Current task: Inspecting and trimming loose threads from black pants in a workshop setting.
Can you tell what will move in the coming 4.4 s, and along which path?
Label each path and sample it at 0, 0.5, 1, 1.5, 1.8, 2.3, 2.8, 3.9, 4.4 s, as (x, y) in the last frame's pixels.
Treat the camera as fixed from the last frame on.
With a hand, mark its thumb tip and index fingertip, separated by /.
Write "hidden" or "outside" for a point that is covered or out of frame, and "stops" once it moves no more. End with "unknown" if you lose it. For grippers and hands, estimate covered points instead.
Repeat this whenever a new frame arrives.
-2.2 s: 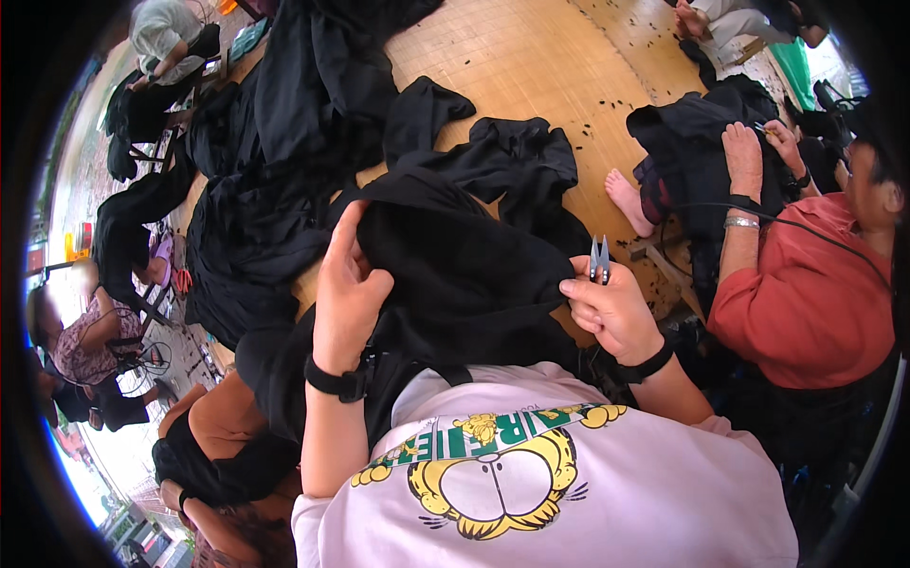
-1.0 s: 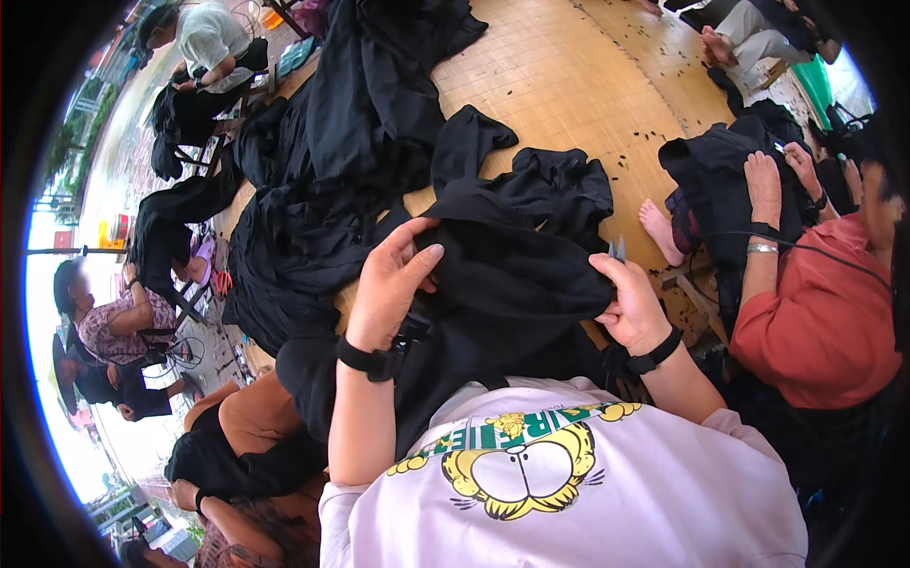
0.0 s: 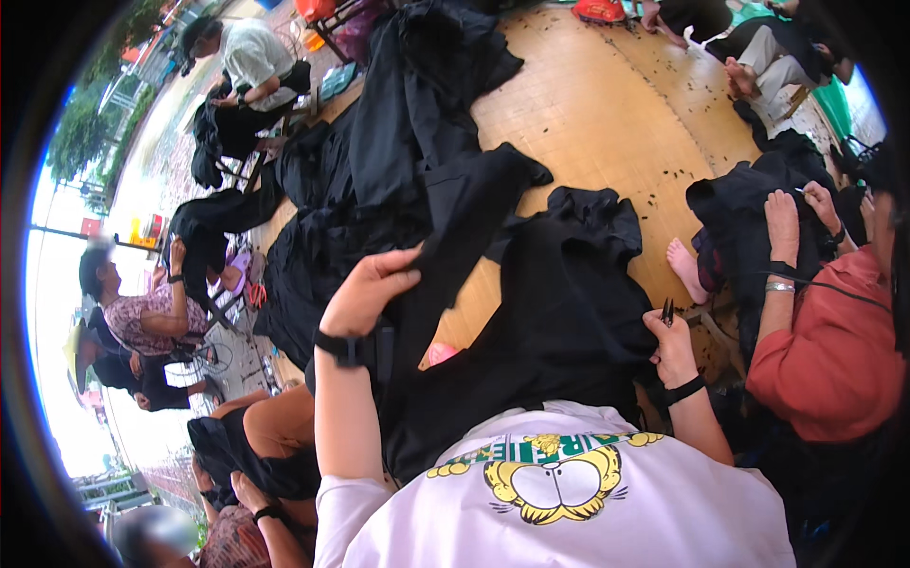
thread snips: (667, 314) (664, 308) (637, 280) (632, 275) (633, 272) (625, 270) (626, 268) (626, 276) (619, 275)
black pants: (533, 327) (522, 321) (539, 317) (510, 278) (527, 315) (508, 272) (522, 315) (539, 326) (525, 323)
left hand: (420, 282)/(434, 262) (507, 360)/(521, 328) (525, 344)/(538, 324) (584, 315)/(584, 307) (511, 266)/(511, 266) (582, 302)/(579, 291) (471, 246)/(470, 244) (532, 274)/(533, 276) (474, 292)/(481, 274)
right hand: (648, 316)/(647, 322) (647, 302)/(644, 300) (609, 291)/(611, 297) (606, 285)/(622, 295) (607, 283)/(623, 291) (602, 278)/(607, 289) (604, 277)/(611, 288) (597, 280)/(605, 293) (592, 283)/(597, 294)

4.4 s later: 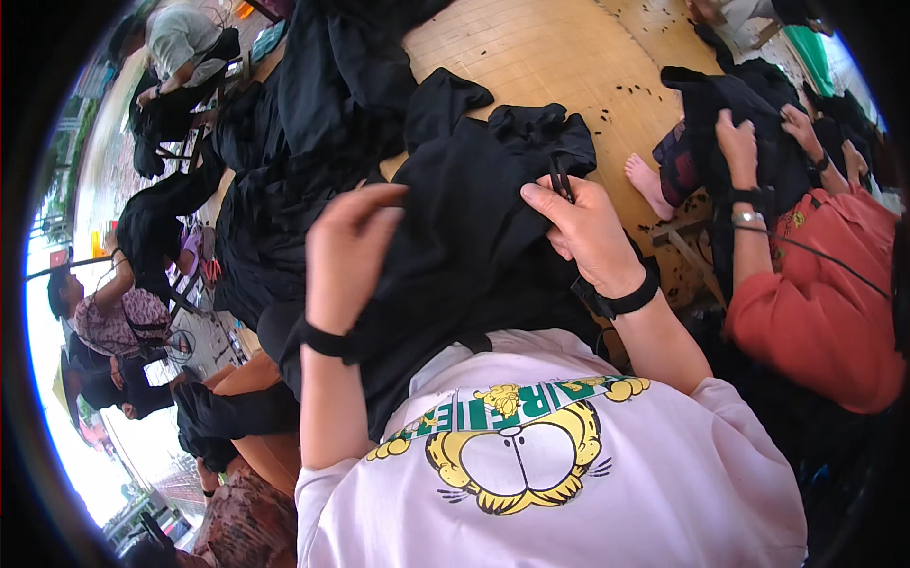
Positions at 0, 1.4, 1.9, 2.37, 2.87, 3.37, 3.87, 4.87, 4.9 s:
thread snips: (560, 180) (554, 227) (545, 223) (571, 194) (591, 160) (489, 245) (488, 295) (574, 217) (574, 196)
black pants: (462, 248) (494, 291) (509, 294) (416, 280) (416, 280) (416, 280) (482, 218) (474, 244) (473, 241)
left hand: (390, 217)/(396, 196) (512, 211)/(513, 215) (515, 214)/(508, 216) (427, 196)/(429, 195) (192, 334)/(177, 313) (301, 310)/(306, 288) (474, 218)/(446, 198) (408, 214)/(423, 218) (410, 215)/(423, 219)
right hand: (527, 191)/(536, 205) (550, 240)/(547, 210) (546, 235)/(545, 213) (559, 207)/(560, 181) (568, 167)/(572, 158) (498, 246)/(477, 230) (497, 294)/(475, 285) (537, 220)/(530, 194) (537, 198)/(533, 171)

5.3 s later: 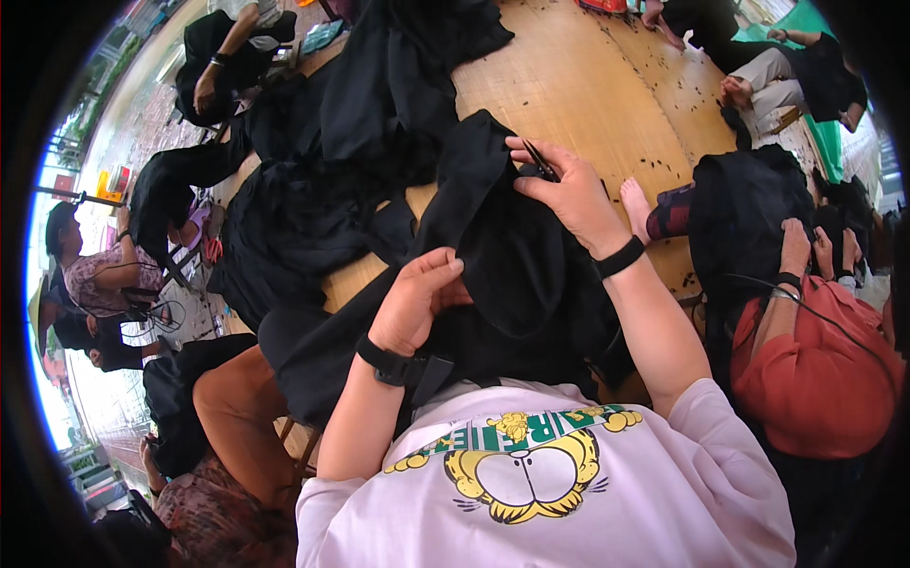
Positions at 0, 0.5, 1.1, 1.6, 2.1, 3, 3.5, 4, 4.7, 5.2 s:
thread snips: (542, 163) (524, 138) (589, 170) (572, 344) (596, 324) (643, 262) (621, 237) (618, 263) (601, 296) (588, 301)
black pants: (505, 270) (493, 269) (494, 283) (499, 293) (487, 293) (454, 313) (465, 303) (488, 287) (487, 264) (485, 261)
left hand: (456, 261)/(465, 266) (422, 286)/(428, 288) (410, 326)/(409, 338) (436, 347)/(440, 357) (433, 347)/(437, 357) (354, 365)/(363, 371) (297, 410)/(305, 411) (476, 345)/(487, 350) (508, 270)/(517, 295) (504, 288)/(502, 296)
right hand: (519, 183)/(511, 142) (503, 156)/(497, 155) (561, 181)/(552, 181) (546, 344)/(549, 345) (556, 336)/(559, 329) (611, 287)/(615, 277) (600, 237)/(599, 232) (584, 281)/(579, 261) (558, 300)/(556, 288) (558, 308)/(560, 290)

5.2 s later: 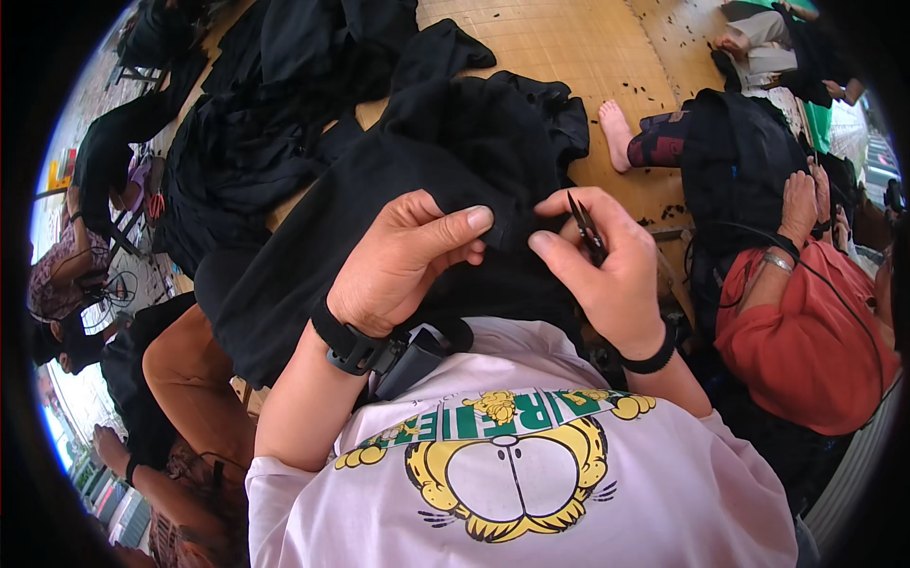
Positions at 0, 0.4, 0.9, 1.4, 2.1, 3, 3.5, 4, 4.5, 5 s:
thread snips: (587, 231) (572, 231) (621, 197) (558, 211) hidden hidden outside outside (411, 11) (412, 36)
black pants: (448, 177) (452, 171) (394, 183) (374, 196) (347, 259) (292, 290) outside outside (238, 51) (238, 51)
black pants: (334, 35) (334, 35) (334, 35) (334, 35) (334, 35) (334, 35) (334, 35) (334, 35) (334, 35) outside
left hand: (475, 211)/(472, 222) (499, 229)/(496, 234) (514, 238)/(503, 248) (477, 216)/(479, 219) (320, 386)/(348, 389) (247, 304)/(276, 254) unknown
right hand: (547, 238)/(550, 214) (551, 229)/(552, 213) (599, 199)/(606, 195) (526, 206)/(527, 195) (360, 214)/(362, 205) (353, 264)/(333, 263) outside outside/(376, 6) (379, 43)/(367, 49) (395, 48)/(385, 47)

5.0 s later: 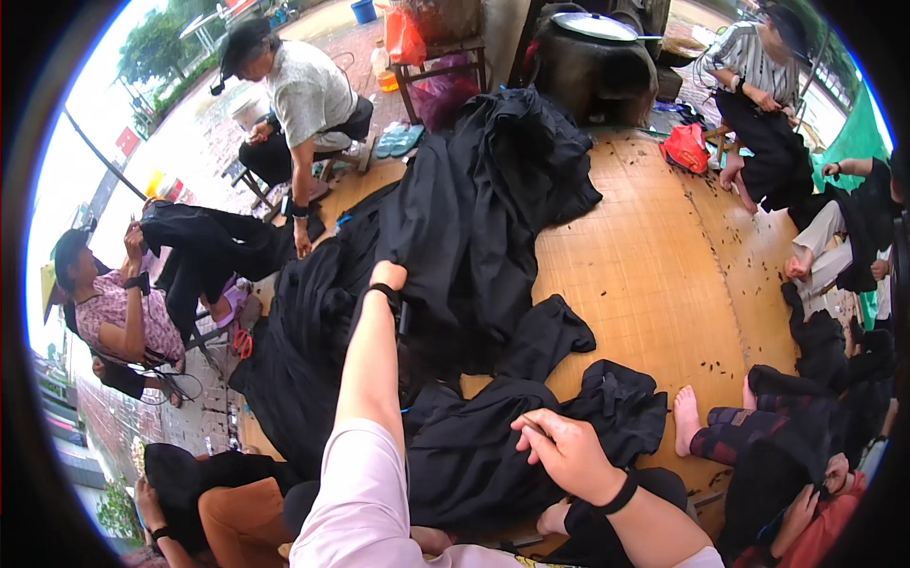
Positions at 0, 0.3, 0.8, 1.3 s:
thread snips: (535, 426) (541, 391) (508, 371) (559, 433)
black pants: (469, 227) (462, 236) (387, 341) (395, 370)
left hand: (379, 277)/(378, 275) (295, 189)/(305, 186) (242, 216)/(245, 219) (395, 367)/(379, 367)
right hand: (518, 438)/(508, 428) (521, 405)/(514, 401) (504, 380)/(495, 378) (544, 437)/(531, 432)

